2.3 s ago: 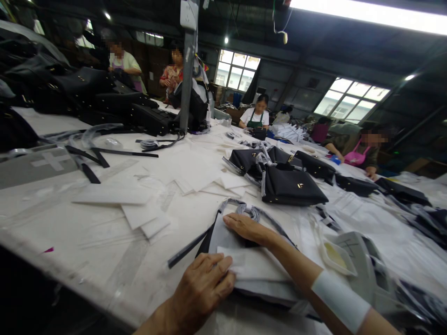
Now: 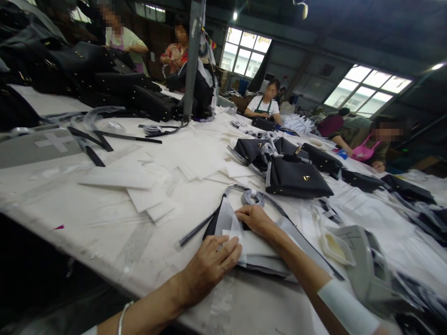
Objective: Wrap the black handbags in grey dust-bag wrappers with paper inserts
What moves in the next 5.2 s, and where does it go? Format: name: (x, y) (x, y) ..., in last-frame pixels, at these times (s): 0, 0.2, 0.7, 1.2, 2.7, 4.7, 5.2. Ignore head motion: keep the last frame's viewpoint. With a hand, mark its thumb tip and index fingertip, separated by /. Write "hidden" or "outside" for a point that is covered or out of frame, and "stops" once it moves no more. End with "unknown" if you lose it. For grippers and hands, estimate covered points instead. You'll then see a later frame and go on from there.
black handbag in grey wrapper: (253, 242) (253, 238) (262, 247) (263, 247) (258, 238) (264, 243) (264, 248)
white foam strip: (254, 245) (251, 243) (264, 248) (265, 249) (287, 250) (264, 247) (267, 250)
piece of clear tape: hidden hidden hidden hidden hidden (398, 303) (311, 269)
left hand: (231, 261)/(242, 250) (233, 260)/(241, 252) (229, 259)/(243, 255) (231, 259)/(241, 256) (232, 240)/(237, 242) (246, 271)/(251, 256) (242, 267)/(251, 257)
right hand: (236, 214)/(233, 214) (245, 220)/(241, 218) outside/(218, 323) outside (239, 236)/(242, 242) (408, 307)/(423, 326) unknown

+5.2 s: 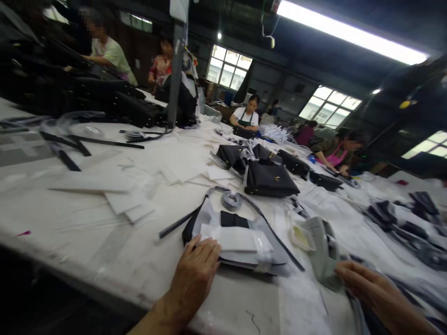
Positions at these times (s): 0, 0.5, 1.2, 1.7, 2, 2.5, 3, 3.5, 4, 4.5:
white foam strip: (236, 239) (231, 242) (230, 236) (230, 238) (232, 238) (238, 242) (240, 250) (235, 253) (233, 252) (240, 249)
piece of clear tape: (275, 255) (207, 235) (209, 229) (211, 226) hidden hidden hidden hidden hidden hidden
left hand: (213, 256)/(222, 248) (212, 258)/(221, 247) (211, 256)/(219, 246) (219, 251)/(219, 249) (220, 233)/(221, 234) (227, 236)/(229, 227) (231, 251)/(232, 238) (232, 264)/(234, 238) (228, 275)/(239, 246) (220, 263)/(230, 245)

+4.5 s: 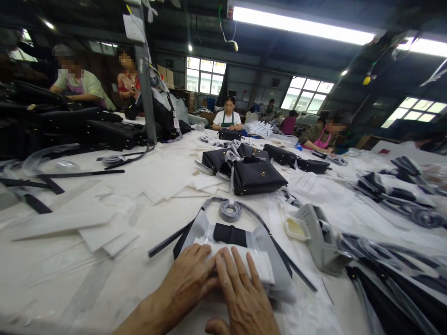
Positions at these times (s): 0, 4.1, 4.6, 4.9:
black handbag with gold clasp: (258, 177) (260, 170) (246, 200) (223, 263)
right hand: (209, 319)/(219, 260) (262, 168)/(263, 170) (259, 206)/(259, 205) unknown

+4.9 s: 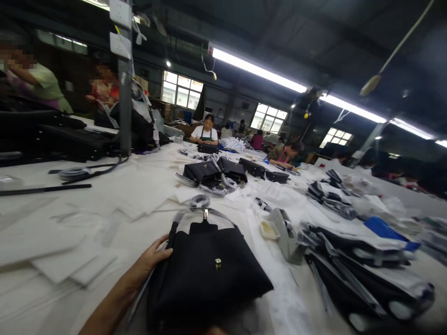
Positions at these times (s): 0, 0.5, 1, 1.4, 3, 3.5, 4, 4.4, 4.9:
black handbag with gold clasp: (210, 270) (203, 280) (202, 280) (200, 277) (184, 235) (184, 235) (199, 267) (208, 278) (211, 277)
translucent grey wrapper sheet: hidden hidden hidden hidden (143, 197) (143, 194) (165, 201) (200, 238) (202, 241)
left hand: (175, 244)/(170, 234) (203, 327)/(202, 279) (199, 313)/(206, 297) (179, 331)/(202, 304) (136, 205)/(133, 198) (125, 203)/(121, 197) (154, 183)/(165, 177) (178, 292)/(195, 275) (191, 283)/(197, 272)

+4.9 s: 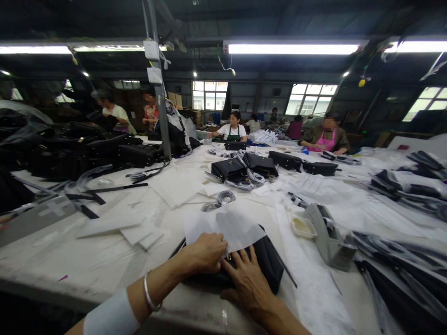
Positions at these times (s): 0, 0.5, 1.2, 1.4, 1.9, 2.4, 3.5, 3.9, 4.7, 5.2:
black handbag with gold clasp: (234, 261) (233, 266) (231, 263) (230, 262) (226, 258) (225, 256) (231, 259) (230, 255) stops
translucent grey wrapper sheet: (225, 229) (233, 233) (228, 241) (227, 239) (227, 240) (229, 247) (231, 254) stops
left hand: (216, 261)/(221, 254) (223, 255)/(228, 256) (218, 266)/(233, 269) (222, 273)/(237, 273) (224, 271)/(235, 274) (219, 274)/(228, 268) (232, 261)/(235, 260) (226, 242)/(229, 245) (225, 238)/(224, 240) (228, 235)/(224, 237)
right hand: (221, 294)/(217, 257) (229, 287)/(223, 256) (242, 278)/(233, 274) (242, 276)/(232, 269) (230, 251)/(225, 253) (238, 265)/(229, 253) (239, 230)/(235, 235) (233, 233)/(228, 231) (232, 233)/(235, 242) (239, 228)/(247, 215)

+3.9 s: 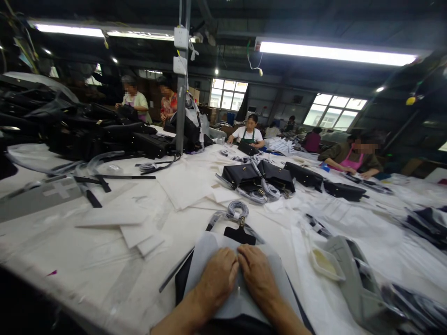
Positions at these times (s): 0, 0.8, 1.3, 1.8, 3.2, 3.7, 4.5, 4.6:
black handbag with gold clasp: (237, 284) (240, 283) (240, 281) (238, 293) (239, 299) (238, 293) (236, 281) (236, 287)
translucent grey wrapper sheet: (237, 281) (240, 282) (240, 281) (238, 293) (241, 298) (238, 291) (239, 285) (236, 291)
left hand: (234, 266)/(237, 269) (233, 259)/(231, 261) (236, 256)/(232, 257) (222, 248)/(228, 249) outside/(245, 311) (230, 321)/(240, 309) (227, 250)/(227, 252) (231, 251)/(227, 246)
right hand: (244, 256)/(236, 251) (243, 256)/(245, 268) (250, 251)/(261, 236) (262, 247)/(250, 258) (244, 274)/(243, 277) (241, 300)/(232, 308) (234, 303)/(228, 292) (234, 302)/(229, 294)

